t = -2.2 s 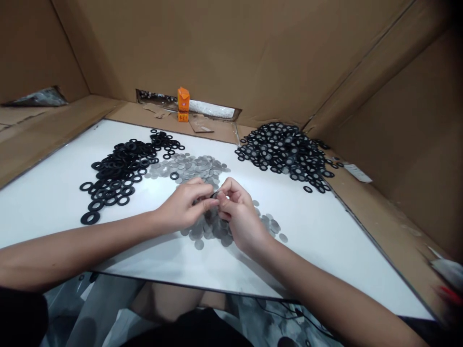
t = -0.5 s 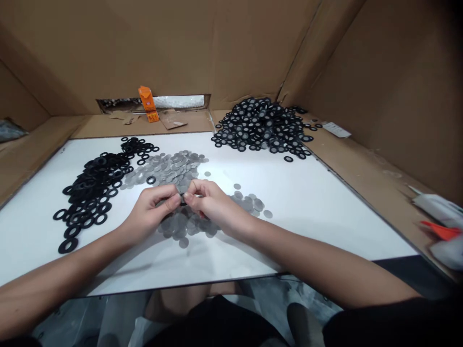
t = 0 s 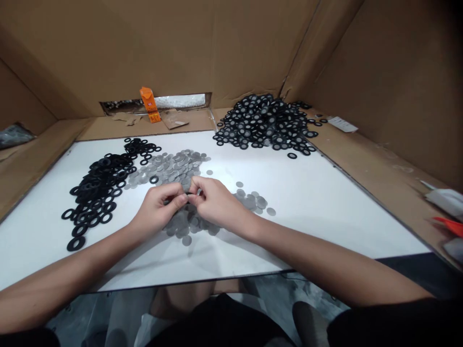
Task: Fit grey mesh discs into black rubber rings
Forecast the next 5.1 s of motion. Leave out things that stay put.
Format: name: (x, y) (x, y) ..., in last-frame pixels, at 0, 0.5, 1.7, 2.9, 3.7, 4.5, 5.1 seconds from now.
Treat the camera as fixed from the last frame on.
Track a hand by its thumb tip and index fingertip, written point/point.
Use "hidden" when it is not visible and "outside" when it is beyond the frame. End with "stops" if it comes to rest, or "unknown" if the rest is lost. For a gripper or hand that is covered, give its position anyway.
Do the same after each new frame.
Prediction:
black rubber ring with grey mesh: (188, 196) (180, 186) (180, 191) (177, 193) (181, 191) (177, 193) (176, 186)
left hand: (190, 194)/(173, 208) (177, 188)/(170, 206) (182, 185)/(168, 203) (175, 185)/(164, 204) (180, 189)/(167, 205) (178, 180)/(171, 203) (173, 174)/(170, 196)
right hand: (191, 198)/(196, 199) (176, 186)/(177, 193) (177, 195)/(180, 199) (171, 197)/(176, 196) (175, 196)/(179, 195) (172, 196)/(179, 197) (181, 178)/(177, 177)

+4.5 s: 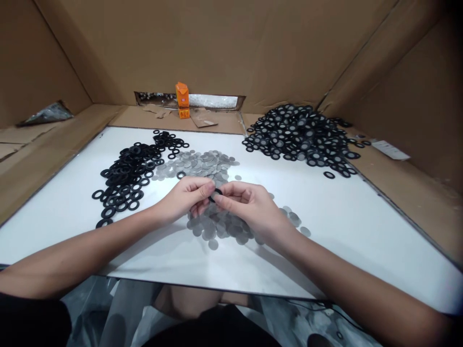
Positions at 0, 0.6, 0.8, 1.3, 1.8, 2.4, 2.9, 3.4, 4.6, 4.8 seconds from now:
black rubber ring with grey mesh: (215, 195) (212, 187) (213, 193) (217, 196) (223, 203) (222, 207) (221, 200) hidden (283, 178) (281, 177)
left hand: (219, 182)/(204, 204) (213, 175)/(203, 196) (214, 180)/(204, 201) (223, 197)/(214, 204) (232, 205)/(220, 209) (230, 210)/(220, 213) (219, 197)/(216, 200) (190, 164)/(193, 165) (187, 171)/(192, 174) (187, 171)/(192, 174)
right hand: (211, 197)/(215, 200) (223, 181)/(214, 178) (214, 200)/(213, 183) (217, 203)/(213, 191) (216, 211)/(219, 201) (217, 207)/(226, 211) (218, 207)/(223, 201) unknown

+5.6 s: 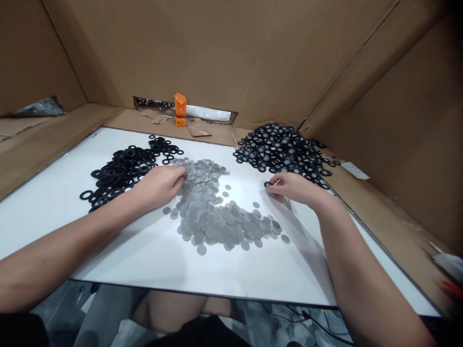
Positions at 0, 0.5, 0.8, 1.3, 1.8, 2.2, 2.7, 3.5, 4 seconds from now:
black rubber ring: hidden hidden (173, 179) (172, 184) (172, 188) (176, 184) (186, 188) (208, 197) (208, 202)
grey mesh disc: hidden hidden hidden hidden hidden (224, 194) (221, 196) (212, 203) (211, 201)
left hand: (182, 178)/(185, 181) (173, 175)/(174, 174) (172, 178)/(170, 179) (180, 183)/(172, 184) (181, 190)/(170, 186) (183, 185)/(172, 191) (201, 190)/(191, 196) (213, 202)/(213, 204) (211, 208)/(212, 207)
right hand: (268, 185)/(269, 184) (257, 180)/(256, 182) (236, 215)/(241, 206) (231, 204)/(236, 211) (228, 197)/(240, 210) (225, 196)/(235, 209) (221, 193)/(222, 199) (211, 203)/(217, 210) (210, 203)/(218, 204)

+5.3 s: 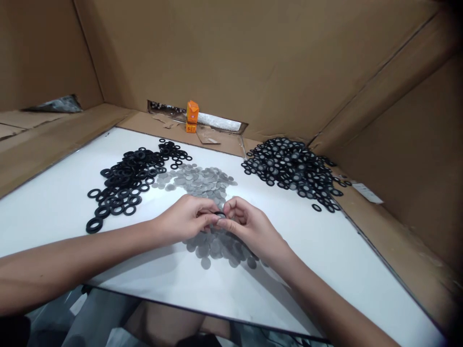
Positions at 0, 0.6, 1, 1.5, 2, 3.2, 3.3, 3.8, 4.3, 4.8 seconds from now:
left hand: (218, 218)/(217, 223) (230, 218)/(222, 217) (223, 219)/(214, 222) (222, 217)/(213, 222) (225, 217)/(210, 220) (226, 212)/(212, 221) (226, 213)/(213, 223) (232, 211)/(213, 220) (230, 214)/(216, 219) (231, 218)/(214, 226)
right hand: (216, 218)/(222, 212) (221, 211)/(227, 212) (220, 212)/(228, 214) (220, 212)/(221, 210) (217, 212)/(229, 217) (220, 215)/(223, 200) (216, 217)/(221, 201) (219, 212)/(219, 203) (221, 210)/(226, 213) (223, 209)/(236, 217)

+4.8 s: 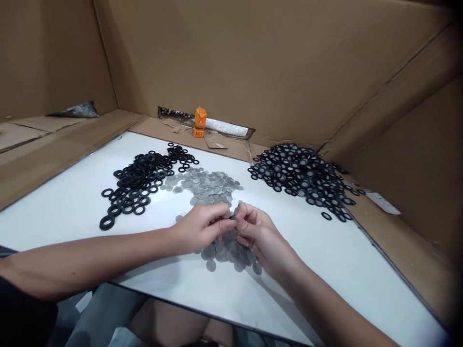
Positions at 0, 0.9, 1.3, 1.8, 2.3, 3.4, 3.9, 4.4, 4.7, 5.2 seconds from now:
right hand: (229, 213)/(242, 221) (228, 215)/(240, 225) (231, 223)/(243, 227) (230, 226)/(242, 227) (225, 222)/(239, 227) (234, 207)/(232, 216) (226, 215)/(237, 226) (228, 214)/(240, 226) (231, 220)/(243, 230) (223, 217)/(236, 226)

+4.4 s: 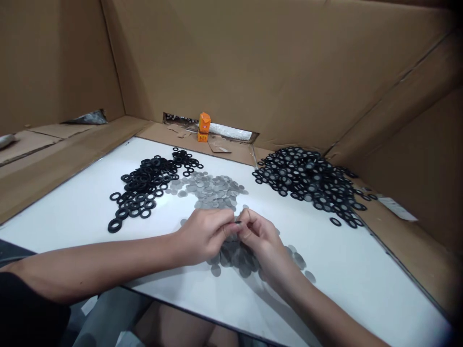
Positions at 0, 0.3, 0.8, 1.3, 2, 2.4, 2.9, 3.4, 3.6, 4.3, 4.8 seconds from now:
left hand: (238, 226)/(223, 236) (239, 227)/(227, 236) (238, 224)/(224, 235) (234, 221)/(216, 234) (233, 218)/(212, 224) (231, 219)/(219, 230) (237, 211)/(225, 225) (239, 213)/(219, 226) (238, 216)/(222, 222) (232, 219)/(218, 227) (237, 224)/(217, 232)
right hand: (232, 219)/(244, 231) (235, 225)/(247, 235) (227, 222)/(241, 231) (233, 220)/(228, 229) (226, 221)/(226, 224) (235, 222)/(232, 225) (235, 217)/(232, 221) (233, 216)/(229, 215) (230, 218)/(227, 221) (230, 222)/(235, 231) (231, 222)/(230, 228)

